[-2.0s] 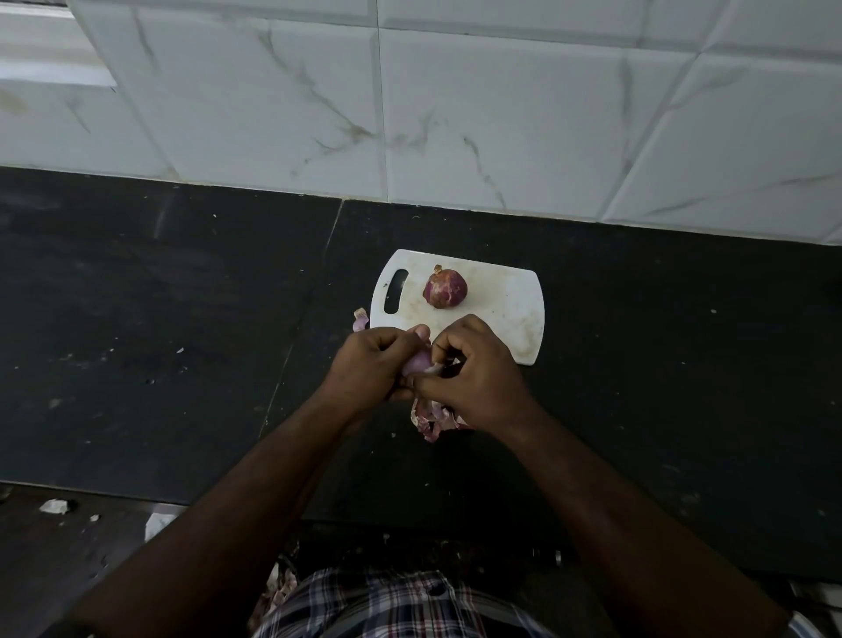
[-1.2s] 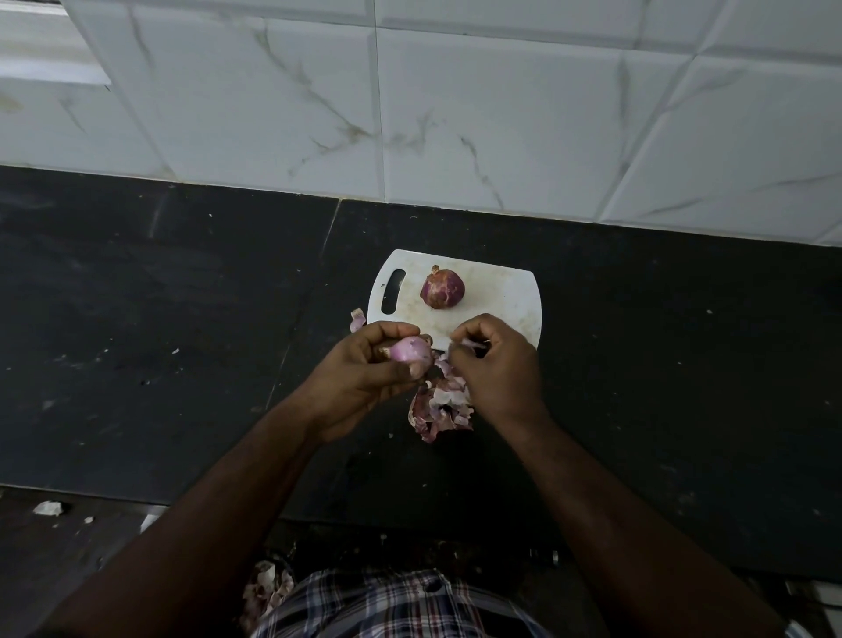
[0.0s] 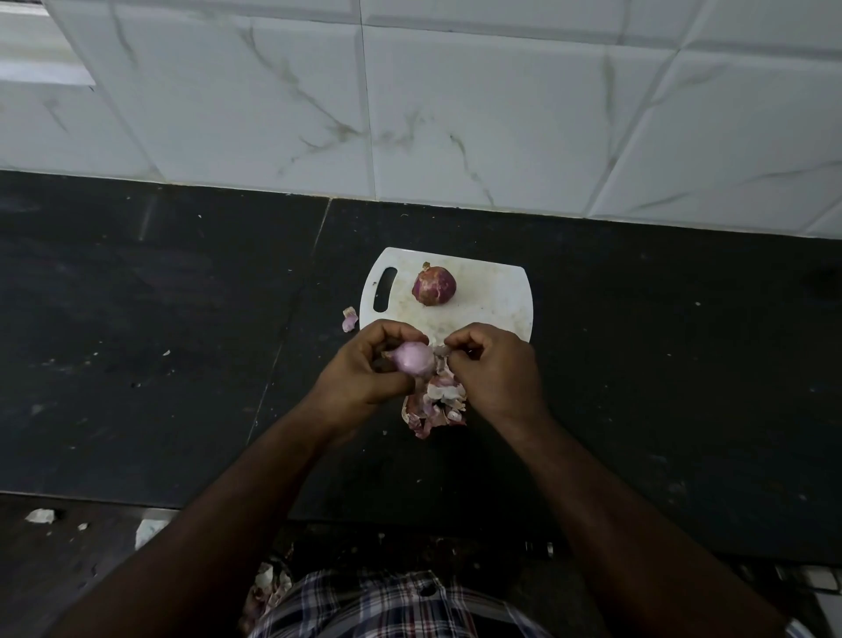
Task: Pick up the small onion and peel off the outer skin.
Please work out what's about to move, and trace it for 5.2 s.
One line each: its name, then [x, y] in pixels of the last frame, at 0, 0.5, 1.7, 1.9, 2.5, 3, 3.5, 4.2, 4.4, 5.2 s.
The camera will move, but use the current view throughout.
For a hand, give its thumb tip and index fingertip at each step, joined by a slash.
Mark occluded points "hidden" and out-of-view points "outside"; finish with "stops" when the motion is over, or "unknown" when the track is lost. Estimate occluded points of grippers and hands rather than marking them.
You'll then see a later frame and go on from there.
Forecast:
small pale purple onion: [413, 358] [411, 358] [410, 364] [408, 361] [410, 360] [406, 360] [408, 358] [415, 358] [420, 355] [436, 357]
left hand: [419, 389]/[422, 343] [412, 364]/[423, 339] [417, 371]/[427, 351] [411, 361]/[421, 343] [411, 382]/[416, 345] [402, 376]/[416, 336] [408, 377]/[416, 334] [418, 385]/[426, 326] [424, 383]/[430, 323] [457, 384]/[455, 339]
right hand: [453, 350]/[445, 344] [415, 377]/[415, 346] [420, 384]/[424, 361] [420, 382]/[429, 369] [447, 355]/[445, 344] [439, 354]/[436, 334] [432, 349]/[429, 343] [429, 346]/[422, 341] [435, 337]/[429, 341] [452, 263]/[445, 292]

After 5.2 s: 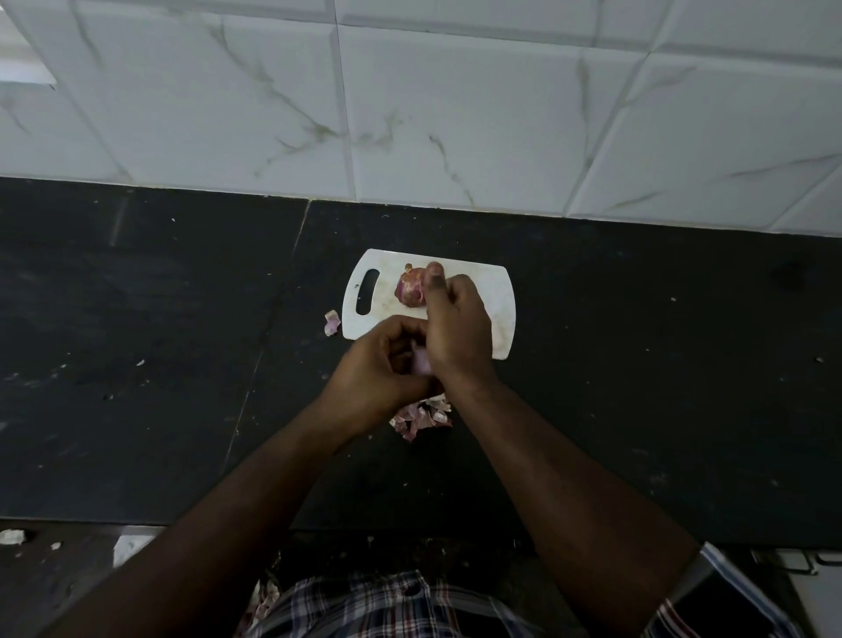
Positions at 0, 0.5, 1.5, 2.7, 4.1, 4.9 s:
small pale purple onion: [420, 359] [414, 360] [390, 347] [399, 352] [402, 371] [416, 343]
left hand: [441, 386]/[438, 340] [407, 331]/[426, 351] [381, 300]/[399, 361] [393, 303]/[406, 367] [402, 319]/[405, 386] [406, 335]/[424, 325]
right hand: [434, 264]/[427, 294] [428, 242]/[421, 280] [408, 342]/[405, 331] [421, 346]/[410, 326] [419, 367]/[406, 348] [418, 360]/[433, 324]

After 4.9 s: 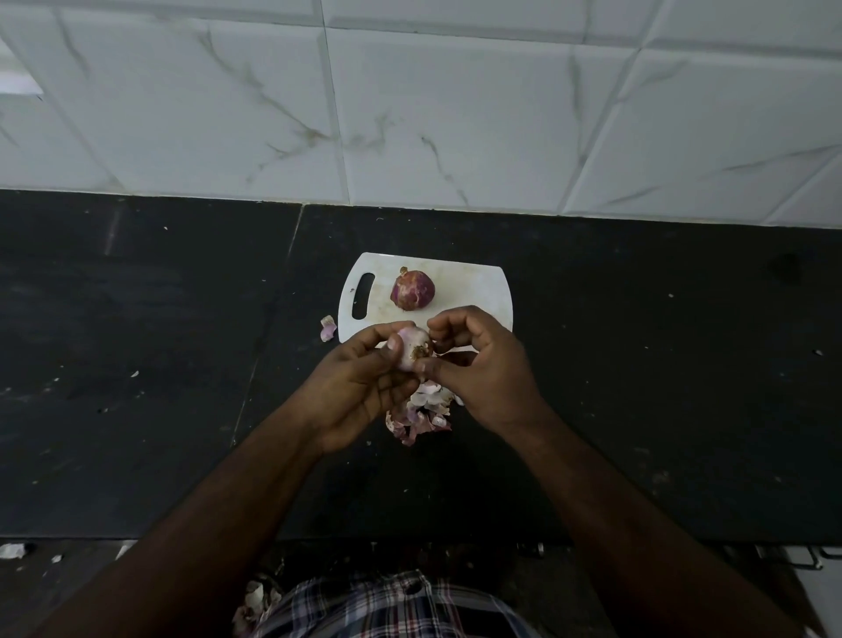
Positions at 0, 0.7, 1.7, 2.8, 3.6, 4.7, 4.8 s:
small pale purple onion: [412, 349] [405, 350] [381, 343] [365, 354] [417, 348] stops
left hand: [401, 341]/[420, 329] [403, 342]/[410, 330] [394, 351]/[373, 330] [371, 382]/[380, 344] [414, 363]/[423, 325] [434, 362]/[435, 306] [432, 372]/[438, 302]
right hand: [414, 366]/[428, 328] [420, 356]/[424, 343] [407, 352]/[402, 360] [361, 262]/[361, 277] [442, 258]/[429, 285] [381, 249]/[397, 247] [398, 257]/[411, 254]

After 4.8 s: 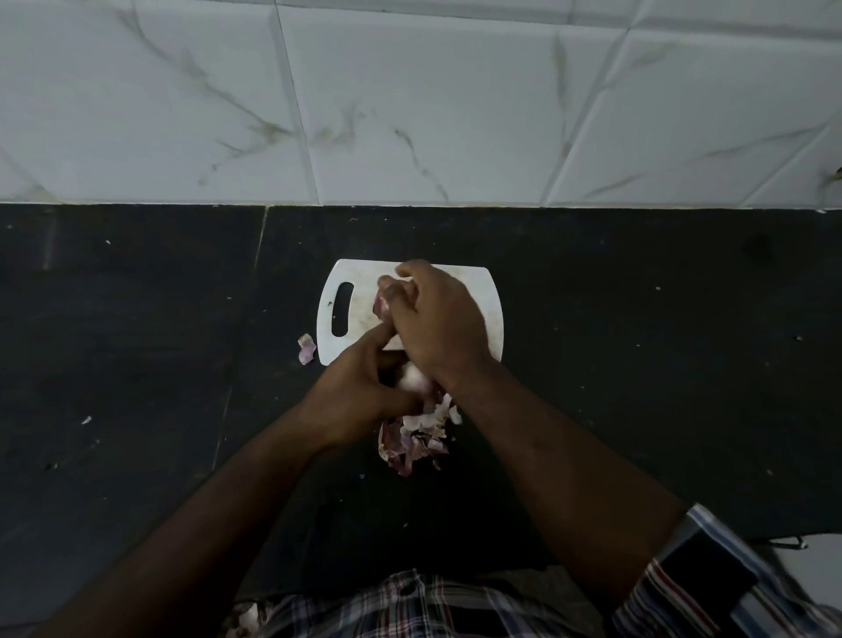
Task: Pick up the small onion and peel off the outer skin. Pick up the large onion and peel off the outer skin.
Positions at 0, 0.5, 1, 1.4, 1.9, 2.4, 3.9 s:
small pale purple onion: [416, 379] [410, 368] [376, 357] [365, 323] [412, 294] stops
large dark red onion: [387, 303] [387, 303] [395, 302] [420, 299] [455, 318] [433, 336] [349, 383]
left hand: [429, 407]/[430, 327] [410, 365]/[426, 330] [374, 333]/[391, 325] [380, 330]/[371, 302] [423, 294]/[412, 278] [422, 323]/[420, 295] [348, 427]/[352, 357]
right hand: [382, 279]/[395, 271] [455, 250]/[449, 266] [391, 316]/[419, 276] [406, 301]/[430, 279] [459, 331]/[465, 293] [443, 358]/[438, 310] [376, 391]/[369, 377]

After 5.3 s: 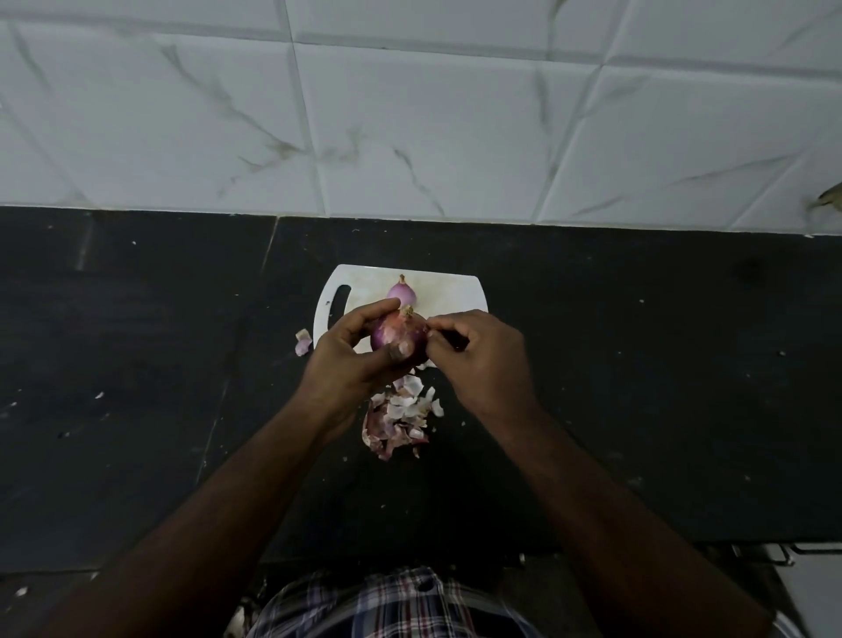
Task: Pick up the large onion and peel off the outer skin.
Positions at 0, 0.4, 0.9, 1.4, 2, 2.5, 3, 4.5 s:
large dark red onion: [400, 337] [389, 341] [389, 355] [384, 361] [379, 352] [384, 357] [388, 364] [386, 370]
left hand: [414, 354]/[401, 308] [408, 354]/[394, 308] [397, 370]/[391, 325] [391, 375]/[385, 332] [391, 367]/[381, 325] [378, 349]/[383, 328] [381, 350]/[393, 339] [381, 361]/[386, 344]
right hand: [435, 333]/[428, 316] [422, 334]/[415, 327] [427, 341]/[432, 345] [414, 354]/[406, 346] [415, 348]/[410, 332] [405, 374]/[406, 334] [405, 381]/[401, 353] [423, 355]/[424, 339]

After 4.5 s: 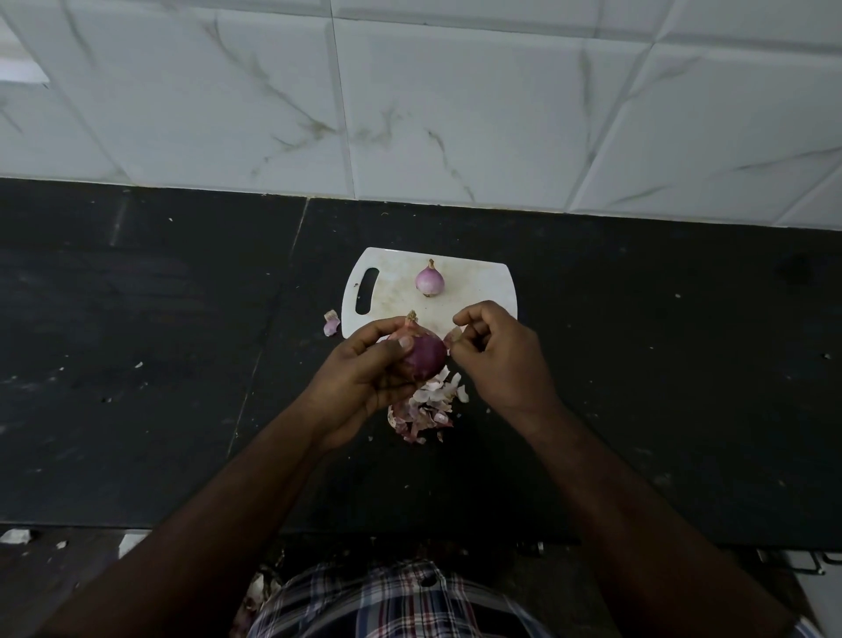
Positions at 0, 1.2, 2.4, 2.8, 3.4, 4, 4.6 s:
large dark red onion: [417, 353] [400, 358] [408, 357] [412, 356] [404, 361] [389, 355] [403, 350]
left hand: [414, 343]/[417, 327] [420, 393]/[416, 332] [427, 391]/[415, 324] [439, 390]/[418, 320] [416, 390]/[407, 332] [375, 372]/[400, 329] [391, 338]/[407, 343]
right hand: [454, 339]/[456, 323] [425, 349]/[419, 331] [434, 341]/[436, 343] [437, 342]/[444, 338] [436, 349]/[438, 333] [440, 375]/[441, 372] [400, 379]/[413, 342]

